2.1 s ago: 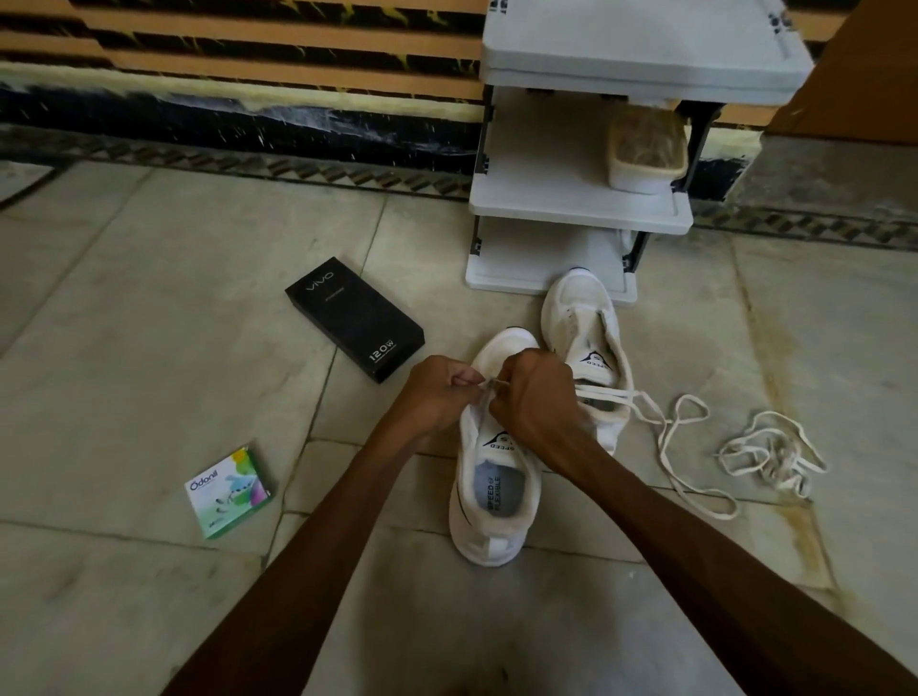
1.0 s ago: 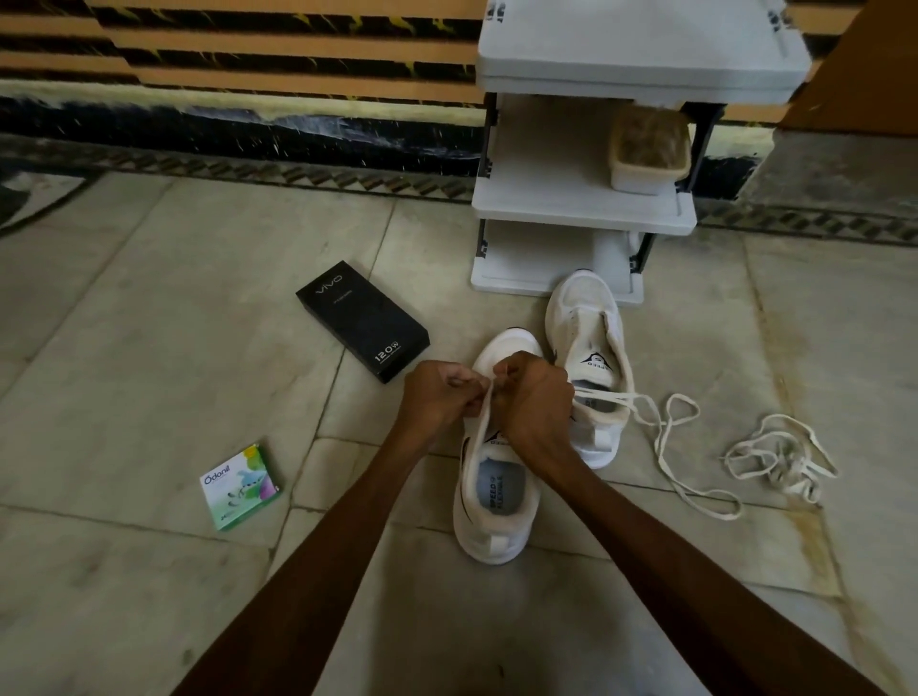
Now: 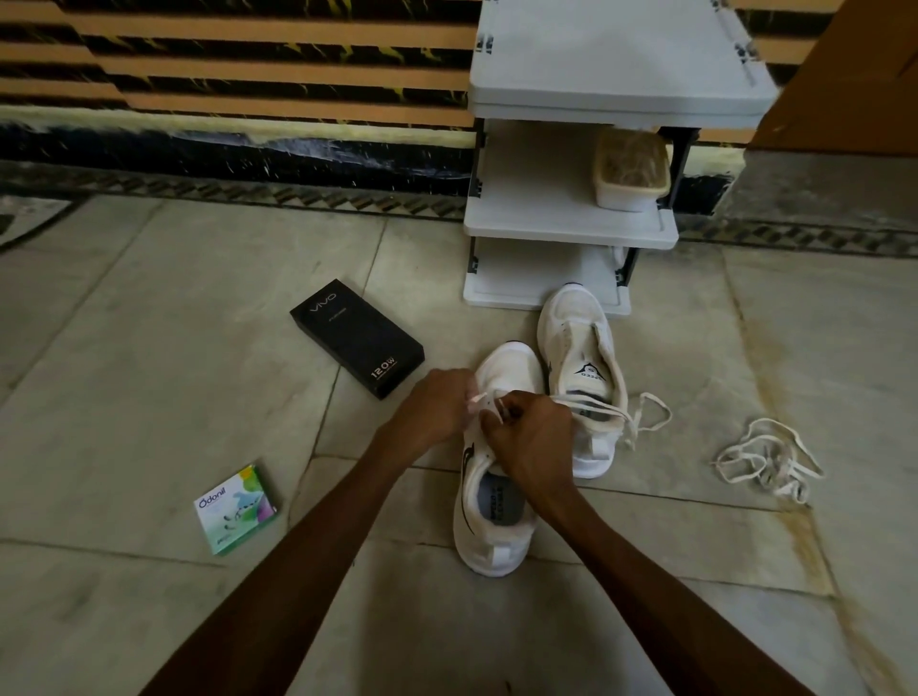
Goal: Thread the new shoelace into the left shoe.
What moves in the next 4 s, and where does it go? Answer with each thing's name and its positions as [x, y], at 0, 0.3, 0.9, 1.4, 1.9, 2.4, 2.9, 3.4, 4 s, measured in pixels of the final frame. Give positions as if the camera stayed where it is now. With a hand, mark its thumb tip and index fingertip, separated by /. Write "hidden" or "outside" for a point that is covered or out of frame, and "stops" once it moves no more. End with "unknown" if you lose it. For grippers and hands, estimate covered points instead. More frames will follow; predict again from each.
white sneaker: [496, 459] [496, 458] [497, 460] [497, 461] [501, 466] [507, 474] [507, 474] [501, 467] [465, 488]
white shoelace: [602, 409] [486, 380] [572, 401] [558, 399] [488, 383] [604, 388] [551, 414] [467, 383] [412, 386]
left hand: [477, 405]/[473, 404] [452, 289]/[444, 260] [475, 391]/[475, 389] [466, 383]/[484, 366] [438, 374]/[444, 378] [576, 343]/[589, 375] [543, 338]/[538, 356] [451, 315]/[463, 323] [476, 413]/[474, 419]
right hand: [486, 409]/[496, 428] [487, 410]/[503, 434] [488, 410]/[501, 432] [488, 412]/[504, 434] [520, 379]/[515, 402] [619, 323]/[621, 321] [562, 320]/[555, 341] [508, 437]/[525, 421] [498, 437]/[484, 424]

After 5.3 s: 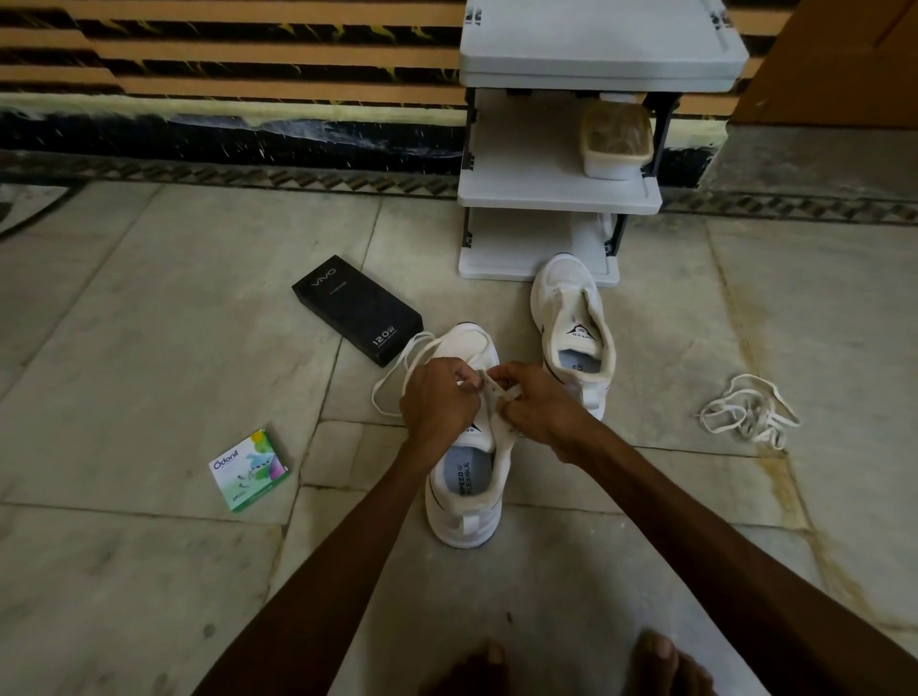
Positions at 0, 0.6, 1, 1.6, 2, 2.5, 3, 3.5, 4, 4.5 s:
white shoelace: [410, 350] [411, 349] [422, 339] [471, 315] [446, 339] [396, 365] [492, 346] [498, 358] [434, 304] [412, 67]
left hand: [471, 374]/[473, 379] [483, 369]/[464, 375] [486, 386]/[485, 375] [468, 304]/[472, 280] [484, 380]/[444, 301] [478, 380]/[470, 349] [479, 377]/[468, 345] [466, 367]/[448, 346] [420, 140]/[465, 135] outside
right hand: [504, 402]/[486, 379] [499, 385]/[491, 374] [518, 332]/[508, 324] [492, 361]/[505, 362] [502, 343]/[491, 356] [492, 366]/[511, 377] [494, 304]/[491, 339] [521, 345]/[510, 324] [501, 118]/[496, 139] outside

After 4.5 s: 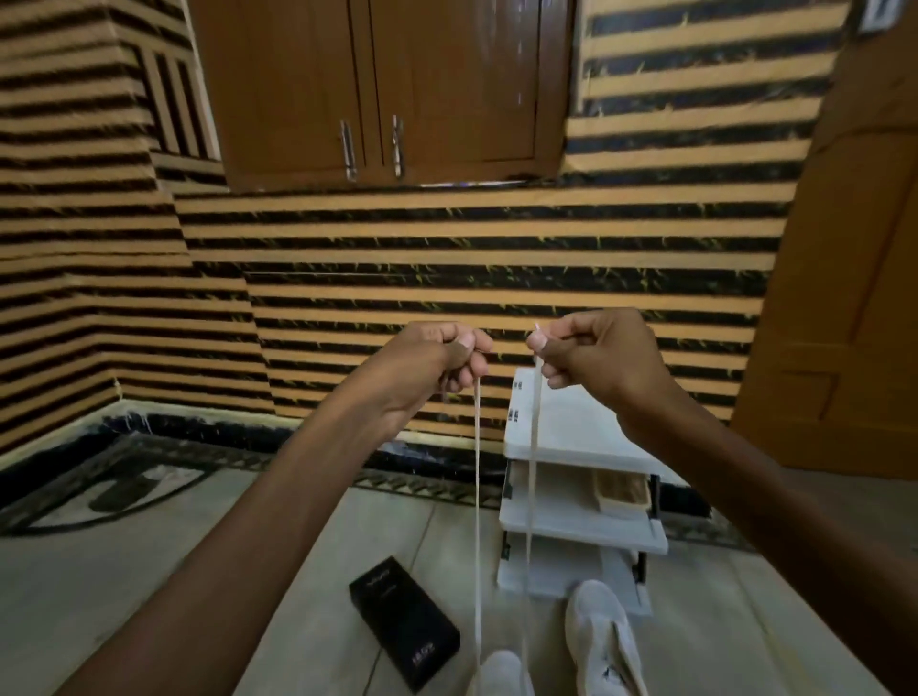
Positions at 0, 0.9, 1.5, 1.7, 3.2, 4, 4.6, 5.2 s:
white sneaker: [499, 676] [499, 676] [499, 676] [499, 676] outside outside outside outside
white shoelace: [479, 517] [477, 448] [470, 592] [465, 658] [467, 643] outside [521, 661] [524, 671]
left hand: [471, 340]/[495, 347] [482, 280]/[495, 284] [475, 415]/[480, 417] [466, 576]/[477, 582] outside/[504, 668] outside/[506, 662] outside outside/[506, 687]
right hand: [534, 338]/[535, 345] [528, 283]/[518, 283] [510, 442]/[509, 449] [525, 599]/[521, 604] outside [551, 582]/[543, 580] [535, 624]/[529, 643] outside

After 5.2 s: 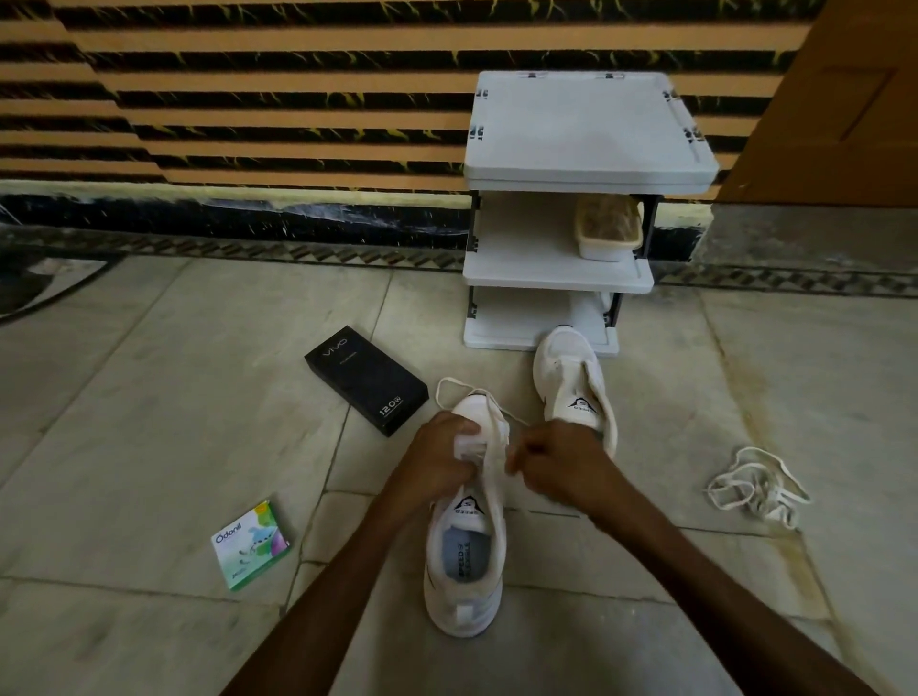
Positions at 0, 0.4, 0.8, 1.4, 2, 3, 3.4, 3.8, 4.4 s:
white shoelace: [495, 413] [514, 448] [503, 478] [513, 441] [507, 489] [536, 396] [530, 405] [526, 410] [524, 412]
left hand: [474, 464]/[476, 425] [480, 429]/[504, 407] [484, 366]/[483, 381] [415, 375]/[420, 399] [459, 399]/[452, 399] [449, 456]/[448, 455] [438, 464]/[443, 460] [440, 466]/[442, 463] [448, 458]/[447, 458]
right hand: [520, 456]/[510, 472] [520, 485]/[522, 470] [482, 426]/[480, 415] [528, 302]/[520, 337] [476, 415]/[476, 417] [485, 454]/[469, 453] [462, 455]/[460, 457] [450, 460]/[454, 454] [467, 462]/[459, 434]

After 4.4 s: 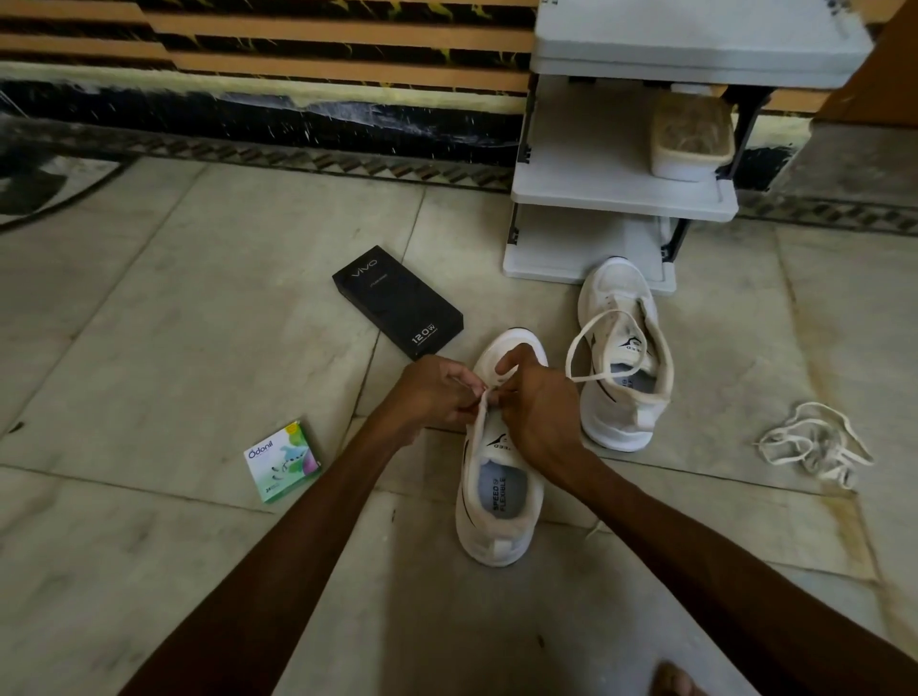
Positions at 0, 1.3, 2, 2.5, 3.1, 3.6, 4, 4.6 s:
white shoelace: [574, 349] [477, 368] [480, 368] [502, 397] [535, 410] [569, 510] stops
left hand: [486, 392]/[485, 392] [456, 296]/[447, 283] [451, 325]/[463, 344] [483, 365]/[490, 370] [523, 388]/[510, 388] [520, 385]/[504, 382] [513, 391]/[509, 401] [530, 408]/[518, 373]
right hand: [506, 398]/[500, 368] [516, 429]/[523, 411] [520, 425]/[529, 417] [526, 422]/[532, 416] [540, 416]/[536, 420] [551, 414]/[533, 423] [538, 417]/[530, 410] [538, 408]/[534, 412]

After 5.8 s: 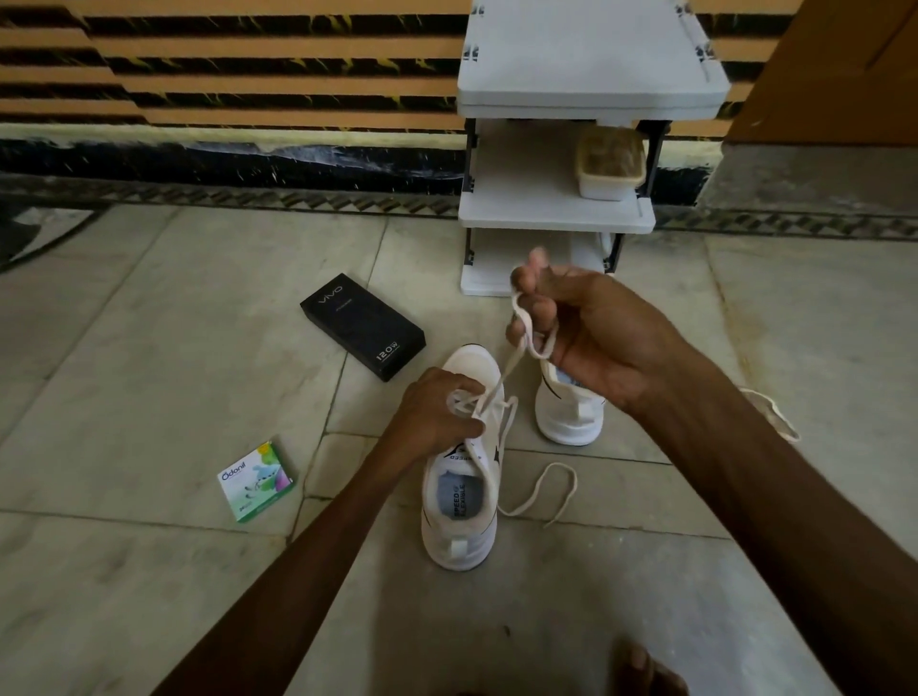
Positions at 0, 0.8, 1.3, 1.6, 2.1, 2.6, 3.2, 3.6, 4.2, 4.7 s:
white shoelace: [505, 380] [536, 481] [515, 405] [530, 385] [526, 491] [501, 372] [515, 356] [520, 352] [459, 403] [447, 383]
left hand: [484, 430]/[482, 390] [518, 385]/[499, 410] [462, 218]/[477, 264] [478, 266]/[477, 264] [456, 416]/[440, 411] [438, 416]/[429, 415] [449, 417]/[452, 412] [454, 406]/[454, 405] [421, 335]/[429, 342] [391, 285]/[407, 298]
right hand: [521, 273]/[521, 289] [517, 408]/[514, 391] [526, 431]/[538, 443] [506, 417]/[503, 423] [469, 402]/[478, 415] [463, 418]/[466, 418] [460, 403]/[475, 404] [459, 403]/[466, 416] [486, 417]/[485, 412] [485, 417]/[483, 414]

